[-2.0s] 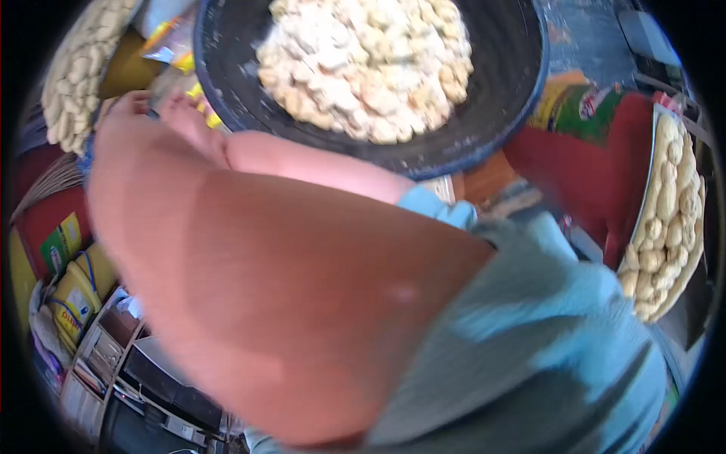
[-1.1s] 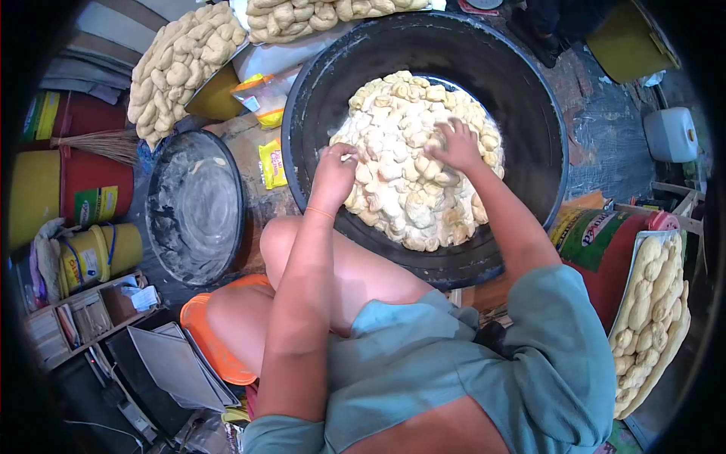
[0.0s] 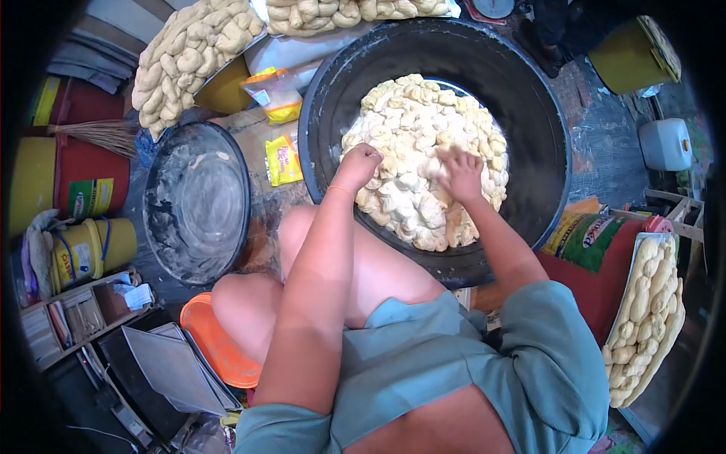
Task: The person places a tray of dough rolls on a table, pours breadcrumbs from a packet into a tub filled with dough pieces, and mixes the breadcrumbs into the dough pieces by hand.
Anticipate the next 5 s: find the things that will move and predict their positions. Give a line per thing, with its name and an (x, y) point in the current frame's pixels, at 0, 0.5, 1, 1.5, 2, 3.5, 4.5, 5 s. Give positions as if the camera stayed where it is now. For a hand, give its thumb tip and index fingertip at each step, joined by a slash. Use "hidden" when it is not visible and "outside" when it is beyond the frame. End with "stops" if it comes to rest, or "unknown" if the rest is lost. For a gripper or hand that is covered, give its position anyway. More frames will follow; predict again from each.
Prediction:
left hand: (380, 156)/(376, 157) (364, 149)/(363, 148) (392, 155)/(385, 154) (387, 150)/(381, 152) (389, 158)/(381, 160) (386, 149)/(385, 147) (399, 162)/(393, 165) (364, 138)/(360, 141)
right hand: (436, 176)/(439, 155) (386, 173)/(387, 150) (406, 178)/(403, 154) (422, 141)/(415, 136) (427, 203)/(424, 181) (406, 156)/(407, 140) (420, 134)/(424, 125) (400, 214)/(399, 197)

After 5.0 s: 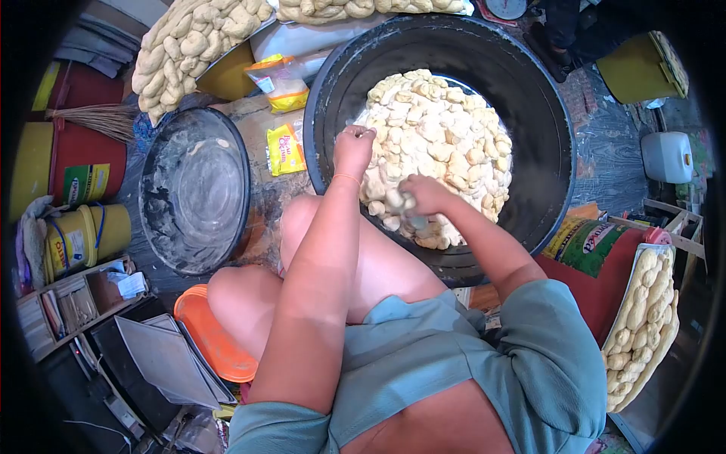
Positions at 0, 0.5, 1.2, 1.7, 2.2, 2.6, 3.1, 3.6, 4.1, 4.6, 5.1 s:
left hand: (373, 131)/(367, 134) (353, 123)/(353, 124) (401, 160)/(392, 155) (415, 179)/(409, 162) (393, 152)/(384, 149) (391, 149)/(384, 150) (398, 157)/(391, 157) (419, 170)/(415, 148) (413, 155)/(402, 128) (402, 139)/(392, 138) (380, 146)/(373, 145)
right hand: (405, 210)/(404, 193) (366, 150)/(364, 133) (437, 166)/(442, 152) (427, 154)/(424, 146) (403, 225)/(393, 200) (404, 168)/(417, 142) (436, 176)/(452, 160) (420, 156)/(425, 134) (415, 170)/(412, 134) (426, 146)/(440, 137) (398, 158)/(415, 130)

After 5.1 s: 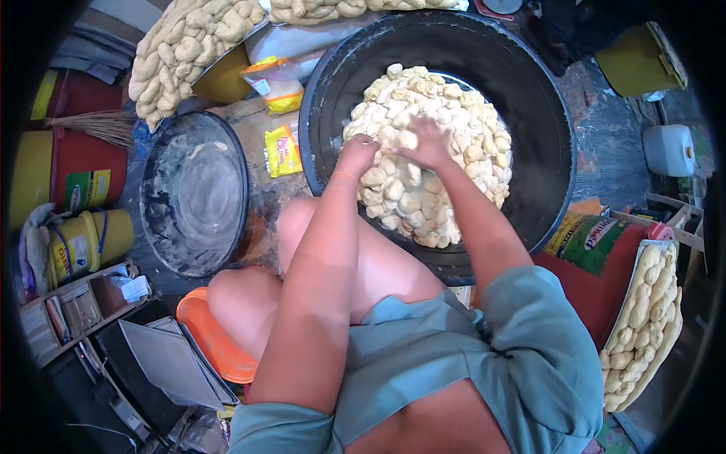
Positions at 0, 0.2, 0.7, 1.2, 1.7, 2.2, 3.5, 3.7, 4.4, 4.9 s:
pile of crumb-coated dough pieces: (428, 154) (429, 150) (430, 156) (424, 154) (417, 160) (403, 183) (429, 150) (429, 147) (425, 147) (420, 148)
small handful of dough pieces: hidden hidden hidden hidden (462, 152) (269, 106) (198, 201) stops
left hand: (376, 146)/(370, 145) (359, 162)/(351, 148) (382, 201)/(382, 169) (378, 195)/(385, 178) (393, 161)/(391, 153) (186, 189)/(175, 180) (362, 175)/(353, 161) (368, 188)/(357, 172) (383, 184)/(377, 172) (377, 182)/(372, 174)
right hand: (394, 157)/(412, 128) (365, 197)/(363, 170) (413, 191)/(417, 157) (423, 197)/(414, 179) (467, 153)/(456, 141) (246, 164)/(241, 117) (423, 173)/(435, 146) (391, 154)/(401, 124) (394, 175)/(400, 153) (378, 160)/(381, 142)

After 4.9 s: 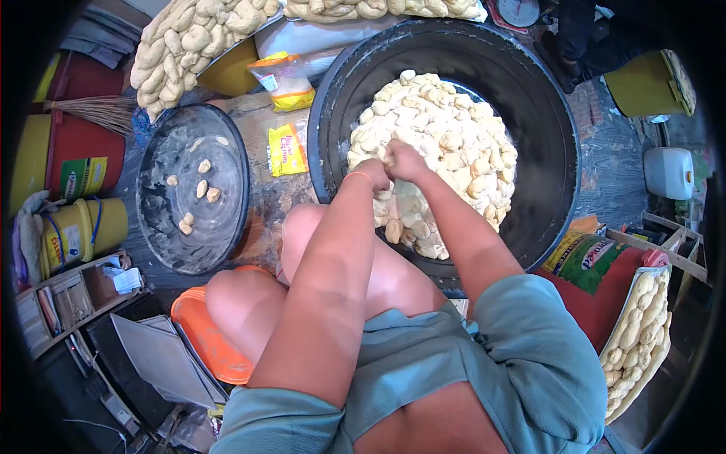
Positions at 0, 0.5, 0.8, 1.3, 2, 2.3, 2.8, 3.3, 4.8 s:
pile of crumb-coated dough pieces: (433, 162) (431, 164) (434, 166) (444, 180) (469, 225) (463, 215) (452, 192) (463, 208) (448, 193)
left hand: (384, 191)/(379, 182) (382, 190)/(382, 176) (381, 202)/(387, 180) (431, 169)/(426, 157) (432, 187)/(429, 177) (413, 168)/(398, 153) (406, 160)/(393, 153) (432, 167)/(438, 167) (386, 154)/(377, 142)
right hand: (386, 168)/(390, 149) (415, 210)/(403, 180) (403, 206)/(397, 174) (448, 189)/(455, 163) (460, 186)/(448, 164) (452, 196)/(452, 153) (413, 218)/(414, 179) (455, 181)/(440, 159) (426, 195)/(417, 176)

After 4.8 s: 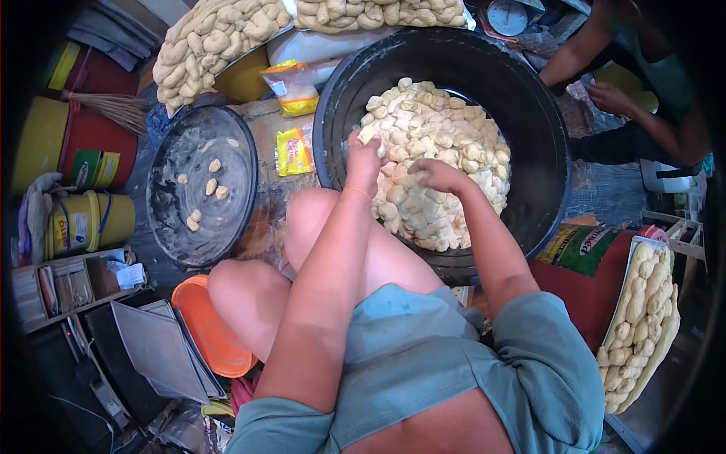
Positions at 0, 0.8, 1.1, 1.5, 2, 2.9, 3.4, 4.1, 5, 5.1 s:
left hand: (382, 139)/(374, 131) (396, 151)/(388, 146) (406, 158)/(400, 156) (436, 170)/(426, 160) (405, 138)/(416, 138) (411, 158)/(421, 139) (397, 142)/(403, 133) (374, 114)/(394, 116) (424, 151)/(419, 154) (410, 144)/(413, 143)
right hand: (421, 181)/(412, 165) (411, 212)/(406, 187) (426, 214)/(421, 195) (441, 183)/(427, 161) (454, 127)/(461, 109) (433, 145)/(429, 128) (429, 147)/(433, 128) (373, 203)/(369, 184) (421, 176)/(415, 158) (428, 155)/(428, 140)

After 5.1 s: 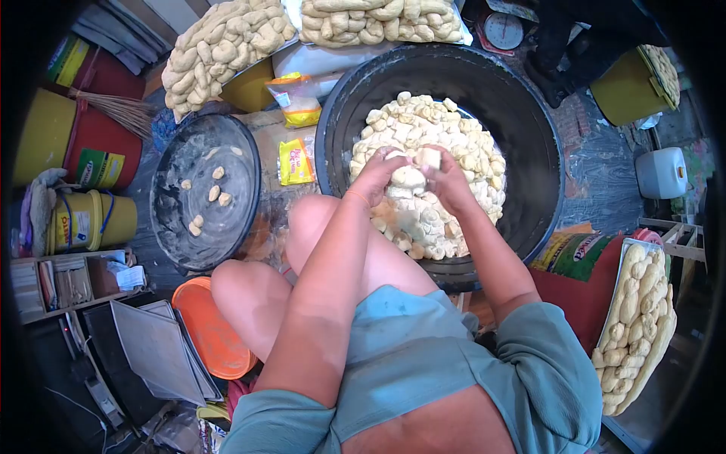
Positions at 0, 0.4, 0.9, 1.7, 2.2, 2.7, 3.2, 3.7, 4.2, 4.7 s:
left hand: (406, 155)/(410, 154) (387, 147)/(399, 149) (377, 141)/(388, 141) (389, 148)/(387, 147) (387, 150)/(381, 154) (400, 155)/(396, 159) (386, 144)/(384, 150) (415, 155)/(410, 161) (402, 155)/(400, 158) (409, 163)/(403, 165)
right hand: (424, 165)/(424, 150) (409, 168)/(413, 151) (393, 184)/(396, 159) (405, 160)/(420, 140) (436, 187)/(437, 166) (452, 180)/(447, 164) (401, 172)/(409, 153) (421, 170)/(421, 160) (416, 216)/(413, 205) (411, 207)/(418, 184)

